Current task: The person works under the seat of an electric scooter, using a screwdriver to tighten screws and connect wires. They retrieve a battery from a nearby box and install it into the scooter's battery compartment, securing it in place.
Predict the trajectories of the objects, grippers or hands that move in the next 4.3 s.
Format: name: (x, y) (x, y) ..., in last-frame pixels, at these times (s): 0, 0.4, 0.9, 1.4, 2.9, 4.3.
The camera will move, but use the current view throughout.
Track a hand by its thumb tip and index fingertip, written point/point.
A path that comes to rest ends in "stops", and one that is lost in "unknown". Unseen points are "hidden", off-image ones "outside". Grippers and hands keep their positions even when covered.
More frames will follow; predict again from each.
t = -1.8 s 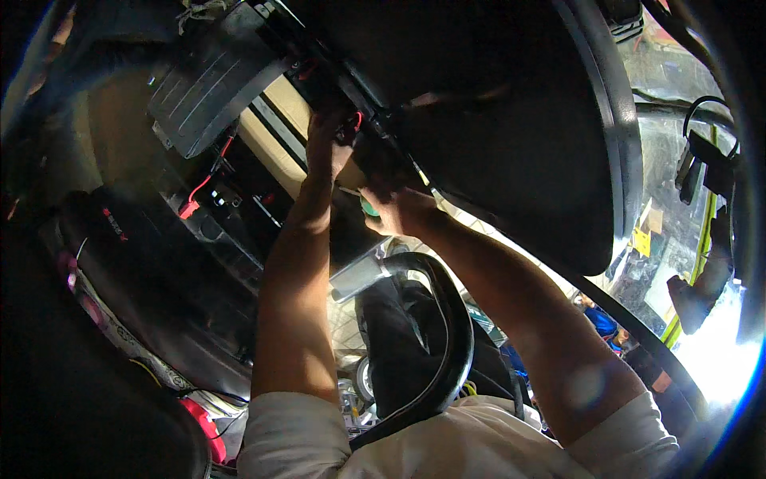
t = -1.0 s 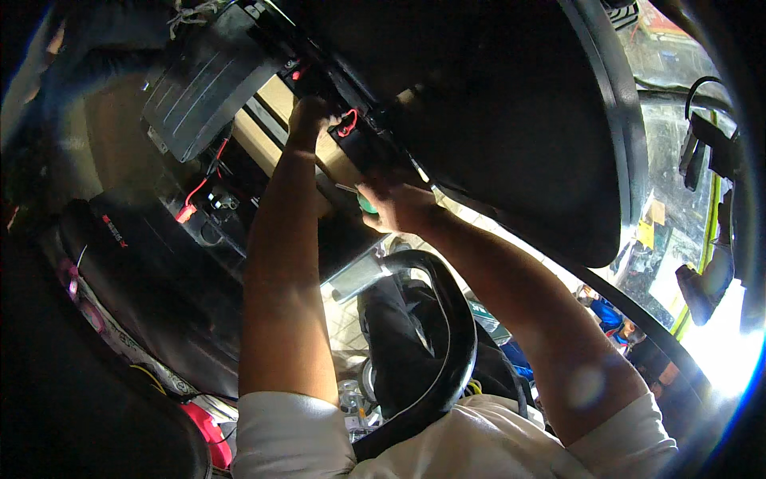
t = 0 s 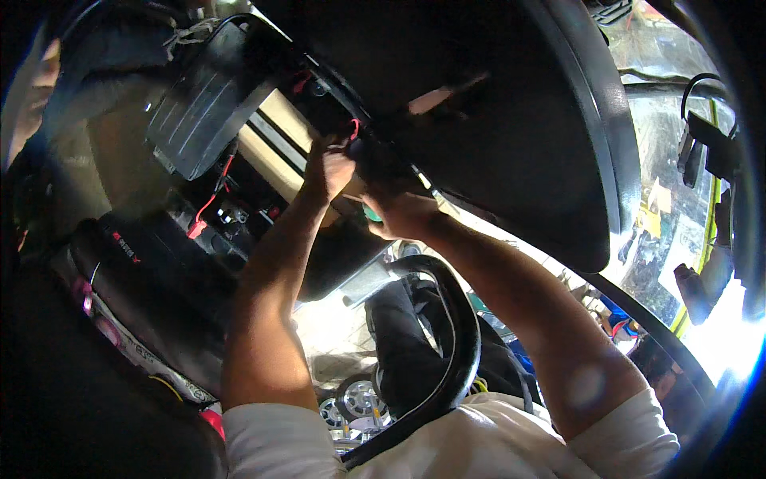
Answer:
green-handled screwdriver: (369, 210) (370, 208) (371, 209) (372, 206) (372, 205) (367, 179)
left hand: (344, 146)/(343, 139) (319, 88)/(311, 78) (318, 98)/(311, 77) (311, 92)/(308, 72) (274, 158)/(243, 152) (378, 419)/(370, 404)
right hand: (371, 224)/(361, 195) (374, 226)/(365, 196) (371, 230)/(363, 196) (375, 223)/(367, 192) (374, 223)/(366, 190) (368, 194)/(361, 164)

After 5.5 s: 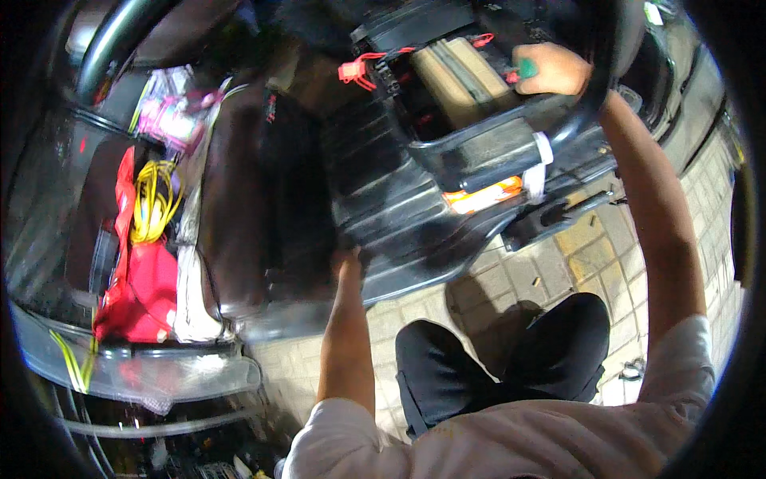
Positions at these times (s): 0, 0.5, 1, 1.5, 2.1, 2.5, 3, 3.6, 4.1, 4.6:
green-handled screwdriver: (524, 68) (598, 184) (627, 423) hidden hidden hidden hidden hidden hidden hidden
red cable with red connector: (353, 71) (353, 71) (353, 71) (353, 71) (353, 71) (353, 71) (353, 71) (353, 71) (353, 71) (355, 112)
left hand: (359, 249)/(342, 253) (394, 250)/(395, 256) (579, 450)/(563, 440) (700, 356)/(685, 352) unknown
right hand: (521, 86)/(521, 71) (485, 55)/(485, 43) (643, 408)/(621, 398) unknown

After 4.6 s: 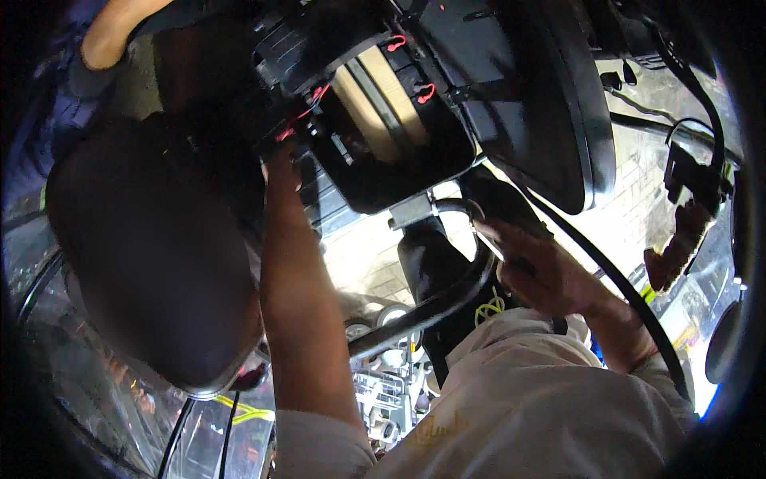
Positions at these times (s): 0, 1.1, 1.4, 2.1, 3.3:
green-handled screwdriver: (499, 255) (399, 155) (388, 148) (389, 181) (384, 176)
red cable with red connector: (285, 134) (372, 124) (372, 106) (399, 122) (394, 135)
left hand: (290, 147)/(285, 142) (422, 207)/(422, 202) (371, 194)/(369, 190) (345, 164)/(342, 157) (366, 145)/(373, 140)
right hand: (515, 272)/(487, 223) (387, 144)/(378, 116) (380, 136)/(371, 97) (376, 175)/(348, 165) (365, 160)/(366, 148)

